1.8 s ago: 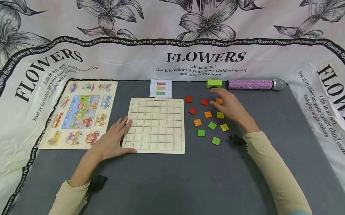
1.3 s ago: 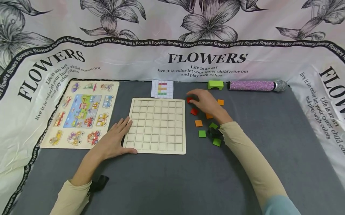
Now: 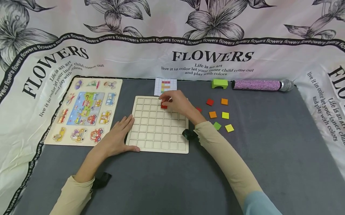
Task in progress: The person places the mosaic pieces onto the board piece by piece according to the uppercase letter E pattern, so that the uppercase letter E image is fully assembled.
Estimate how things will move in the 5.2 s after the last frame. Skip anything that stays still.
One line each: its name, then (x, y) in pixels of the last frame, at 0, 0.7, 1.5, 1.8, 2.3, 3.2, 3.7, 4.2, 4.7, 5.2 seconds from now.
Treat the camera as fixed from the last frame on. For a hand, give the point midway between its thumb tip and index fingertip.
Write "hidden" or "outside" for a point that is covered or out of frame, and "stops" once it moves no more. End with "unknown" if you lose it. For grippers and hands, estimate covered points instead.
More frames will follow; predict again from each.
red square tile: (164, 106) (154, 108) stops
red square tile: (210, 102) (210, 102) (210, 102) (209, 102) (209, 102) (176, 104) (160, 108) stops
right hand: (164, 102) (153, 105) (180, 98) (204, 97) (210, 101) (178, 100) (161, 105) (162, 104) (194, 103) (198, 110)

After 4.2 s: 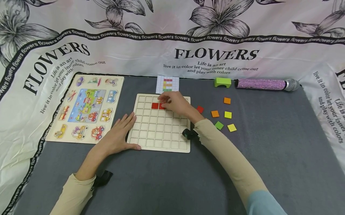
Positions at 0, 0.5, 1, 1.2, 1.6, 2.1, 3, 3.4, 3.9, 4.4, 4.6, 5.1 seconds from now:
red square tile: (200, 109) (200, 109) (199, 109) (200, 109) (189, 106) (169, 106) stops
yellow square tile: (228, 115) (228, 115) (228, 115) (228, 115) (228, 115) (228, 115) (228, 115) (228, 115) (229, 115) (210, 108) (200, 108) (170, 110)
right hand: (164, 103) (196, 102) (200, 109) (201, 109) (189, 106) (172, 103) (187, 104) (224, 111) (228, 112) (212, 104) (200, 104) (172, 107)

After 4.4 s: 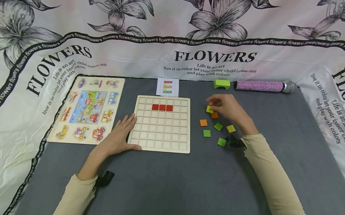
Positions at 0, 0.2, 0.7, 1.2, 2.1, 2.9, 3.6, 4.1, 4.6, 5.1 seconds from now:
yellow square tile: (210, 109) (199, 109) (170, 111) (154, 113) stops
orange square tile: (203, 122) (203, 122) (203, 122) (203, 122) (203, 122) (203, 122) (203, 122) (196, 119) (171, 117) (154, 117)
right hand: (211, 105) (200, 105) (172, 108) (155, 110) (156, 113) (193, 114) (203, 122) (197, 115) (172, 114) (155, 115)

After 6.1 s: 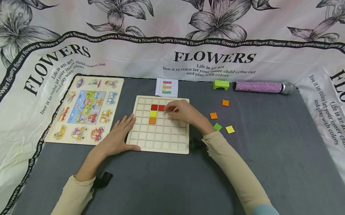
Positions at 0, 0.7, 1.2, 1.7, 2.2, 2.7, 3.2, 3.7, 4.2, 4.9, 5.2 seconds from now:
orange square tile: (213, 116) (213, 116) (214, 116) (197, 115) (171, 119) (160, 121) stops
orange square tile: (225, 103) (225, 103) (225, 103) (225, 103) (225, 103) (225, 103) (225, 103) (225, 103) (225, 103) (215, 107) (201, 110)
right hand: (169, 112) (213, 113) (214, 114) (199, 111) (173, 115) (161, 117) (162, 119) (190, 105) (224, 100) (216, 103) (202, 107)

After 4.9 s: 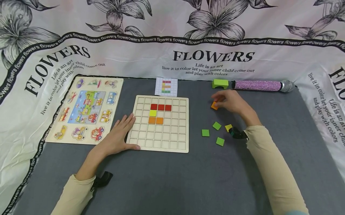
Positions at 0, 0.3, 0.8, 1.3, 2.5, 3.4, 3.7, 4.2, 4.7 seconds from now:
orange square tile: (215, 106) (201, 109) (187, 107) (172, 118) (167, 121) stops
yellow square tile: (229, 128) (229, 128) (229, 128) (229, 128) (229, 128) (229, 127) (230, 129) (202, 124) (169, 124)
right hand: (215, 102) (202, 106) (186, 109) (171, 114) (173, 115) (230, 127) (230, 126) (203, 121) (170, 122)

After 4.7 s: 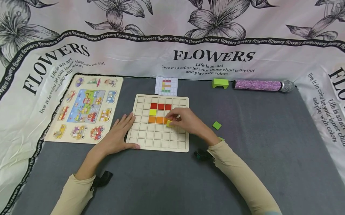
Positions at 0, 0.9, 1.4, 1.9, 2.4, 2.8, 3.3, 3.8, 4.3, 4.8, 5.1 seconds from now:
yellow square tile: (169, 124) (150, 127) (150, 127) (150, 127) (150, 127) (150, 127) (150, 127) (150, 127) (150, 127) (150, 127) hidden
green square tile: (217, 125) hidden hidden hidden (216, 125) (216, 125) (206, 120) (174, 122) (155, 127) (151, 133) (151, 134)
right hand: (170, 122) (151, 125) (153, 125) (191, 115) (218, 122) (218, 125) (208, 118) (177, 119) (157, 126) (153, 131) (152, 132)

